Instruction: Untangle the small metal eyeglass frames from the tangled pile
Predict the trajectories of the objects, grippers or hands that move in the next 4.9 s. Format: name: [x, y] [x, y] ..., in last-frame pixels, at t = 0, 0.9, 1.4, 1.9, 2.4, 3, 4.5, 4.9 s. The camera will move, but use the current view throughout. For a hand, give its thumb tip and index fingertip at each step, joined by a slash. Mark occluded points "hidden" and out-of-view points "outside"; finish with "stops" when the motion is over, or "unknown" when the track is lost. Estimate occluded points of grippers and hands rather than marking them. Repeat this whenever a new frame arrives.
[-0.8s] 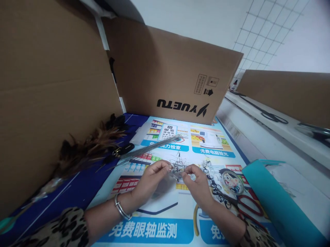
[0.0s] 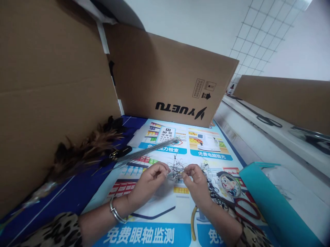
left hand: [167, 171]/[166, 176] [169, 177]/[169, 183] [170, 185]/[173, 188] [168, 169]/[168, 175] [168, 168]/[167, 172] [168, 168]/[167, 171] [166, 178]/[173, 179] [172, 173]/[172, 171]

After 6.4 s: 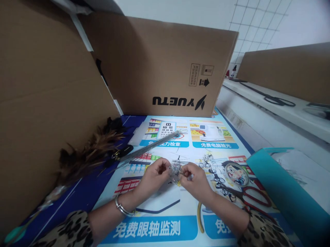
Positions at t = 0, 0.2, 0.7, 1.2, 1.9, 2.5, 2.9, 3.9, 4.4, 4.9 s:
left hand: [170, 171]/[170, 169] [167, 168]/[169, 165] [170, 169]/[165, 167] [170, 166]/[171, 162] [173, 170]/[171, 170] [175, 173]/[175, 168] [174, 172]/[175, 172] [165, 168]/[165, 168] [165, 171]/[165, 169] [163, 168]/[163, 167]
right hand: [184, 176]/[182, 176] [183, 173]/[184, 173] [185, 169]/[185, 169] [187, 166]/[188, 167] [188, 163]/[187, 166] [185, 166]/[186, 167] [183, 168]/[186, 169] [188, 165]/[191, 164] stops

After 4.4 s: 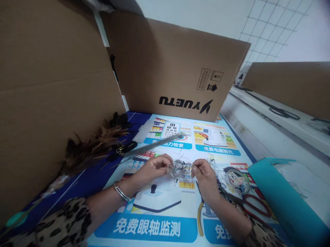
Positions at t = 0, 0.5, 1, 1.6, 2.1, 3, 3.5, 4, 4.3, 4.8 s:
left hand: [170, 171]/[170, 169] [168, 168]/[168, 167] [169, 166]/[167, 166] [168, 164]/[168, 164] [170, 166]/[170, 164] [171, 167]/[170, 167] [171, 169]/[171, 168] stops
right hand: [194, 166]/[194, 166] [194, 167]/[194, 165] [193, 170]/[191, 165] [192, 172]/[192, 166] [194, 171]/[193, 165] [192, 168]/[192, 166] [192, 170]/[193, 166] [192, 170]/[191, 167] [193, 167]/[192, 174] [190, 167]/[193, 176]

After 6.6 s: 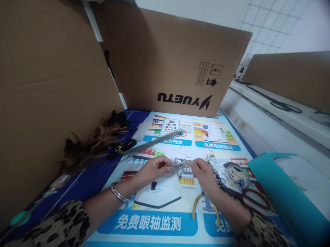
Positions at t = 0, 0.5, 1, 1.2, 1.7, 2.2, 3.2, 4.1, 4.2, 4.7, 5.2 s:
left hand: [171, 169]/[171, 167] [168, 160]/[166, 162] [167, 158]/[167, 158] [169, 159]/[168, 158] [171, 162]/[170, 161] [172, 165]/[172, 167] [165, 165]/[163, 163] [169, 167]/[169, 167] stops
right hand: [192, 162]/[194, 171] [191, 164]/[191, 169] [190, 166]/[189, 169] [190, 165]/[189, 169] [187, 168]/[188, 163] [184, 170]/[189, 167] [192, 170]/[192, 170] [188, 168]/[189, 170] [188, 169]/[189, 171] [188, 169]/[188, 173] [184, 174]/[180, 174]

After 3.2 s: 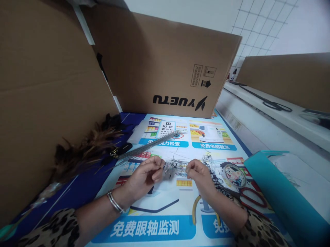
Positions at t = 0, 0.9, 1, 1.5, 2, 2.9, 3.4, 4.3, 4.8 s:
left hand: [161, 168]/[159, 166] [165, 169]/[165, 169] [165, 169]/[164, 169] [165, 168]/[164, 169] [166, 170]/[165, 171] [166, 173]/[164, 173] [166, 172]/[165, 173] [165, 174]/[163, 173] [165, 175]/[163, 174]
right hand: [189, 171]/[188, 171] [185, 169]/[186, 171] [184, 170]/[185, 172] [184, 170]/[185, 174] [181, 176]/[176, 176] [184, 174]/[183, 177] [183, 174]/[181, 178] [181, 176]/[179, 179] [179, 177]/[185, 174]

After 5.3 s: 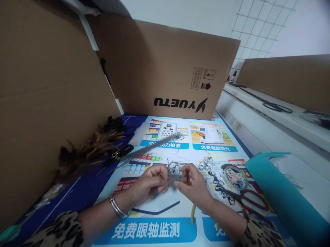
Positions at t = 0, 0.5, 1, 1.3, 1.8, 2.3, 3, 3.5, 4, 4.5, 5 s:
left hand: [166, 180]/[165, 180] [166, 179]/[165, 179] [166, 176]/[165, 176] [166, 173]/[169, 175] [171, 177]/[173, 179] [167, 172]/[170, 172] [170, 172]/[173, 174] [167, 167]/[168, 167] [163, 165]/[165, 166] [163, 165]/[165, 165] [166, 168]/[167, 164]
right hand: [178, 183]/[182, 173] [178, 182]/[183, 175] [185, 172]/[185, 177] [180, 176]/[182, 179] [180, 177]/[181, 180] [180, 178]/[180, 181] [182, 173]/[181, 179] [183, 171]/[183, 178] [184, 171]/[184, 176] [185, 170]/[185, 177] [190, 165]/[188, 172]

